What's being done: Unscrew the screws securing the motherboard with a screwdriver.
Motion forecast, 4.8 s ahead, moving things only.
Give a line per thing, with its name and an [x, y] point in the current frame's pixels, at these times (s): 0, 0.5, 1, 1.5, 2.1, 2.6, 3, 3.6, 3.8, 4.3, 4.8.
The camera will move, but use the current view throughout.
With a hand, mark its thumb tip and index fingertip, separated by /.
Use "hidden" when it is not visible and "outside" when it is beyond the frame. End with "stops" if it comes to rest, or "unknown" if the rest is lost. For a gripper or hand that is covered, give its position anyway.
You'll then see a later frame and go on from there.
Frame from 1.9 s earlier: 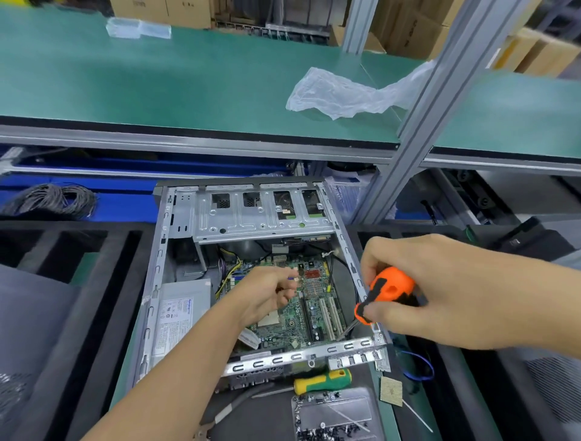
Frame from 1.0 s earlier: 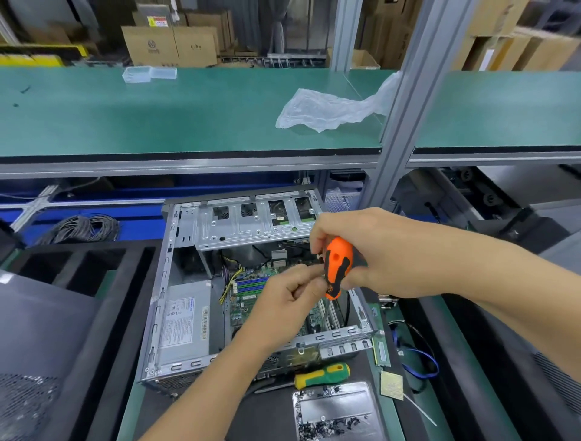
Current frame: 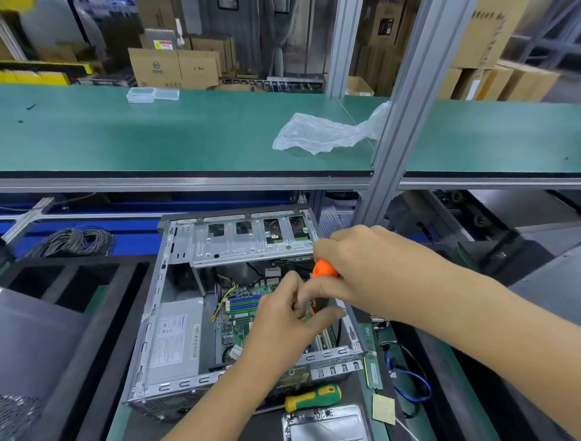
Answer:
orange and black long screwdriver: [322, 273] [325, 273] [320, 277] [329, 272] [329, 276] [328, 277] [328, 274] [324, 282] [330, 279] [321, 276] [350, 265]
left hand: [342, 313]/[307, 301] [340, 310]/[305, 303] [334, 310]/[310, 303] [332, 310]/[314, 301] [336, 309]/[328, 286] [336, 309]/[327, 288] [338, 309]/[319, 293] [331, 310]/[329, 297] [334, 312]/[312, 307] [338, 311]/[313, 304] [310, 296]/[307, 306]
right hand: [296, 292]/[323, 268] [293, 295]/[315, 263] [296, 297]/[313, 266] [298, 293]/[315, 262] [309, 290]/[313, 271] [314, 285]/[313, 270] [304, 284]/[314, 264] [319, 295]/[308, 277] [295, 301]/[312, 265] [294, 303]/[309, 266] [341, 266]/[350, 246]

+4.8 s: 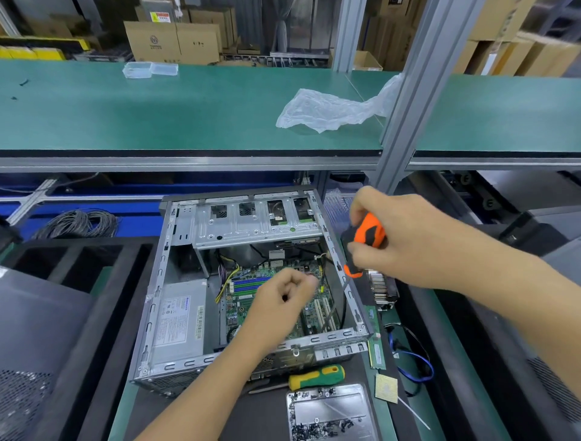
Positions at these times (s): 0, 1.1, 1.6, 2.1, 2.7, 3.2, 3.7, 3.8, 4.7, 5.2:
orange and black long screwdriver: [359, 247] [431, 264] [437, 257] [420, 237] [386, 253] [378, 268] [377, 276] [376, 277] hidden hidden
left hand: [316, 278]/[312, 289] [279, 276]/[279, 307] [271, 273]/[260, 300] [290, 270]/[290, 288] [351, 309]/[350, 307] [349, 320]/[347, 319] [349, 324]/[345, 325] [349, 325]/[345, 325] unknown
right hand: [350, 247]/[360, 226] [450, 244]/[461, 250] [459, 238]/[468, 244] [425, 212]/[443, 202] [368, 232]/[384, 210] [354, 246]/[370, 228] [356, 252]/[368, 233] [357, 253]/[371, 234] unknown

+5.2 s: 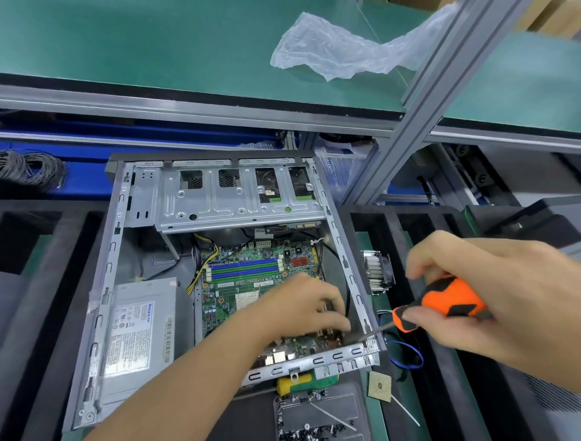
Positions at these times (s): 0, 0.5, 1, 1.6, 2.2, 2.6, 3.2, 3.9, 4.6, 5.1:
orange and black long screwdriver: hidden hidden hidden [448, 316] [462, 318] [472, 319] [472, 319] [469, 323] [462, 314] [459, 309]

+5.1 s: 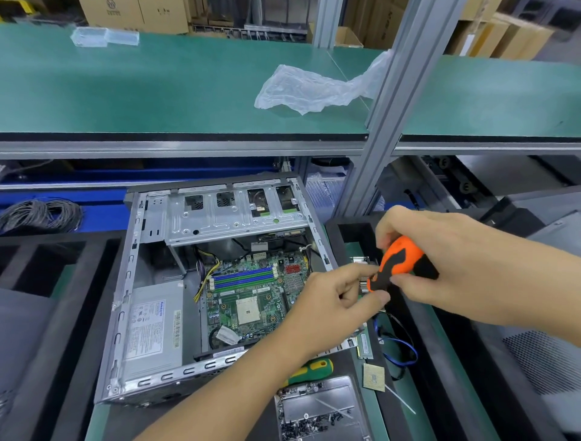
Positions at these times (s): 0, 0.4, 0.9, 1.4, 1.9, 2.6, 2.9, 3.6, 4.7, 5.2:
orange and black long screwdriver: [390, 268] [393, 268] [396, 271] [397, 271] [395, 262] [387, 283] [383, 278] [409, 238] [417, 211] [418, 225]
left hand: [386, 294]/[386, 275] [385, 286]/[387, 267] [380, 286]/[386, 276] [378, 283]/[389, 274] [387, 292]/[380, 289] [288, 258]/[293, 277] [286, 264]/[290, 284] [279, 261]/[282, 298] [279, 272]/[273, 299] [273, 300]/[287, 292]
right hand: [389, 281]/[384, 252] [385, 279]/[385, 256] [384, 291]/[382, 258] [375, 295]/[383, 255] [370, 289]/[379, 249] [379, 289]/[375, 255] [371, 300]/[380, 259] [418, 215]/[438, 198] [432, 169]/[450, 159] [425, 194]/[455, 183]

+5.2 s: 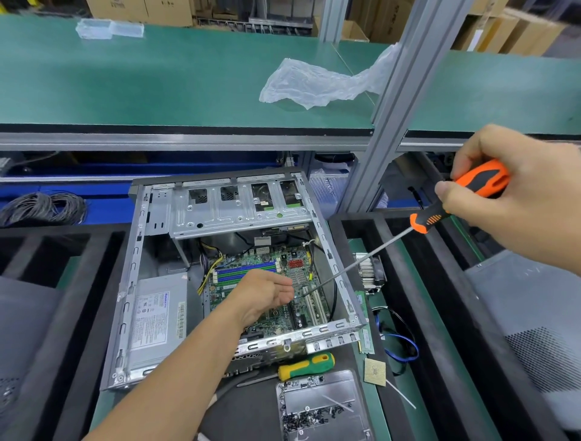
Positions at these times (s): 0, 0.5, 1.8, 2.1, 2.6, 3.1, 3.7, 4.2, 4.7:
orange and black long screwdriver: [425, 219] [437, 239] [415, 241] [403, 236] [400, 229] [394, 245] [335, 381] [309, 389] [306, 395]
left hand: [276, 294]/[290, 286] [280, 275]/[283, 276] [316, 407]/[312, 394] [329, 385]/[316, 377] [277, 327]/[261, 313] [233, 324]/[243, 314] [175, 433]/[188, 420] [167, 428]/[175, 421] [184, 418]/[186, 405]
right hand: [432, 188]/[463, 177] [466, 218]/[487, 217] [460, 219]/[472, 217] [443, 213]/[455, 213] [443, 203]/[449, 205] [427, 213]/[426, 230] [362, 403]/[367, 383] [331, 398]/[329, 379] [324, 397]/[329, 380]

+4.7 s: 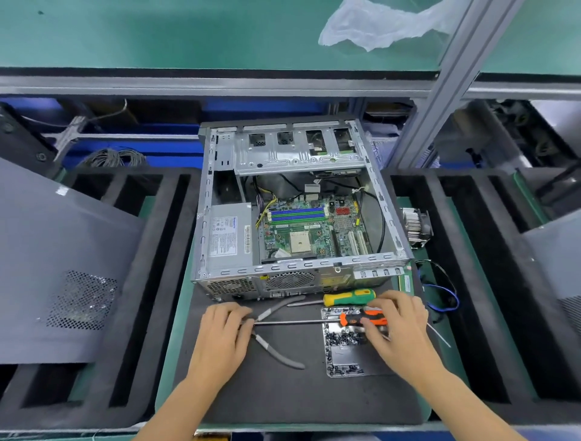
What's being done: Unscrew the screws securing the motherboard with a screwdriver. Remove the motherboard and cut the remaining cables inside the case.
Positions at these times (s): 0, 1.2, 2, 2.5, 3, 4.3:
left hand: [249, 316]/[248, 309] [267, 207]/[274, 201] [262, 217]/[271, 211] [263, 218]/[271, 211] [263, 217]/[272, 209] [262, 213]/[272, 206]
right hand: [365, 319]/[370, 307] [336, 213]/[334, 197] [333, 212]/[326, 203] [333, 215]/[325, 203] [330, 217]/[325, 202] [331, 213]/[325, 199]

